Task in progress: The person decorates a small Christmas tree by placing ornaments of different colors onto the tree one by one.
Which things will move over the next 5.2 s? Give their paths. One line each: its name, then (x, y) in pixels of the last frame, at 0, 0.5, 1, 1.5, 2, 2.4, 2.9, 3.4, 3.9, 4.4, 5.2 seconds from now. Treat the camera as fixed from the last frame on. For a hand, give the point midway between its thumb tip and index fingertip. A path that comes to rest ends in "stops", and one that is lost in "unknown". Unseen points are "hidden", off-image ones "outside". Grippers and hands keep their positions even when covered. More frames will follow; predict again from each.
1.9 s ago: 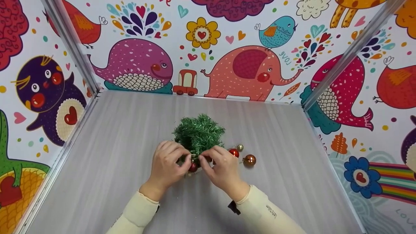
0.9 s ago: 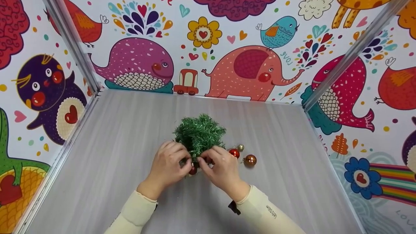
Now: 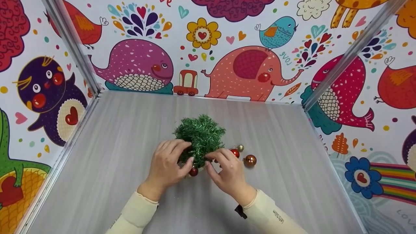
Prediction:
left hand: (191, 154) (200, 156) (206, 158) (208, 158) (208, 157) (207, 157) (206, 157) (204, 158) (199, 158) (196, 159) (191, 158)
right hand: (207, 162) (222, 174) (227, 180) (228, 178) (247, 164) stops

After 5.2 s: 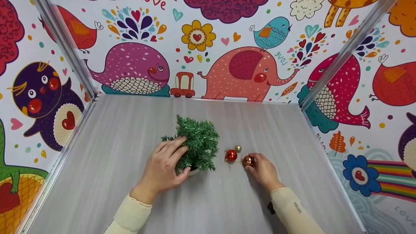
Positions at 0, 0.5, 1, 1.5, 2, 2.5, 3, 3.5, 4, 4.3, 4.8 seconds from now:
copper ball ornament: (249, 161) (249, 161) (249, 162) (248, 161) (249, 160) (249, 156) (236, 159) (219, 163) (204, 169) (201, 169) (199, 173)
left hand: (188, 160) (185, 160) (185, 160) (185, 160) (185, 160) (185, 160) (185, 161) (187, 163) (191, 169) (187, 170) (182, 171)
right hand: (248, 164) (248, 164) (248, 164) (247, 164) (248, 163) (248, 160) (234, 162) (219, 167) (205, 172) (202, 173) (199, 176)

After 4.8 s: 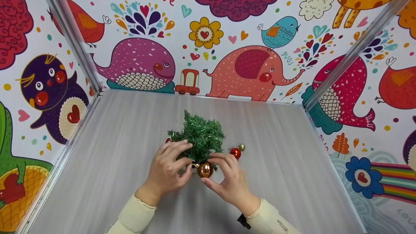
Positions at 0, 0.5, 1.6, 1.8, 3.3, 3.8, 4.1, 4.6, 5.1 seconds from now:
copper ball ornament: (205, 170) (204, 171) (183, 171) (192, 175) (192, 172) (192, 170) (192, 168) stops
left hand: (188, 167) (191, 168) (191, 167) (192, 168) (184, 165) (185, 163) (185, 160) stops
right hand: (205, 173) (203, 173) (199, 176) (197, 173) (196, 166) (196, 163) (197, 161) stops

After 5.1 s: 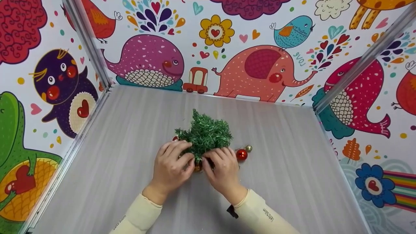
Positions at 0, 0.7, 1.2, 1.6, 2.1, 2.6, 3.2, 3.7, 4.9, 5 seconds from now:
left hand: (191, 159) (192, 160) (193, 164) (199, 158) (202, 157) stops
right hand: (203, 159) (203, 161) (202, 163) (205, 164) (230, 165) (247, 167) (249, 161) (245, 158) (241, 158) (241, 158)

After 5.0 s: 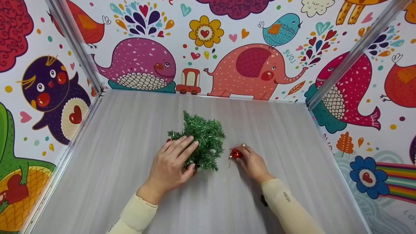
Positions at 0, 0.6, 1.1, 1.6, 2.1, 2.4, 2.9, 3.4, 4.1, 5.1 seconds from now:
left hand: (195, 156) (191, 155) (187, 153) (185, 153) (182, 152) (181, 151) (178, 150) stops

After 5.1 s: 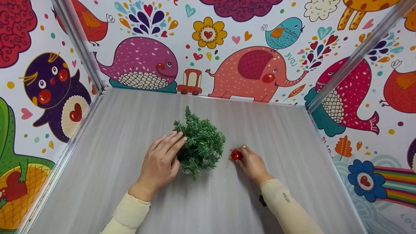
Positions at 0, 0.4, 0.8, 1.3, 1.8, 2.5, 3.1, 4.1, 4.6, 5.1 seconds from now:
bright red ball ornament: (237, 155) (237, 154) (239, 152) (234, 155) (224, 157) (216, 161) (214, 162) (202, 171) (202, 173) (207, 167)
left hand: (179, 149) (179, 149) (180, 149) (180, 149) (181, 149) (194, 158) (200, 166) (198, 162) stops
right hand: (236, 158) (237, 157) (238, 156) (234, 160) (224, 162) (218, 164) (215, 165) (210, 168) (203, 169) (209, 162)

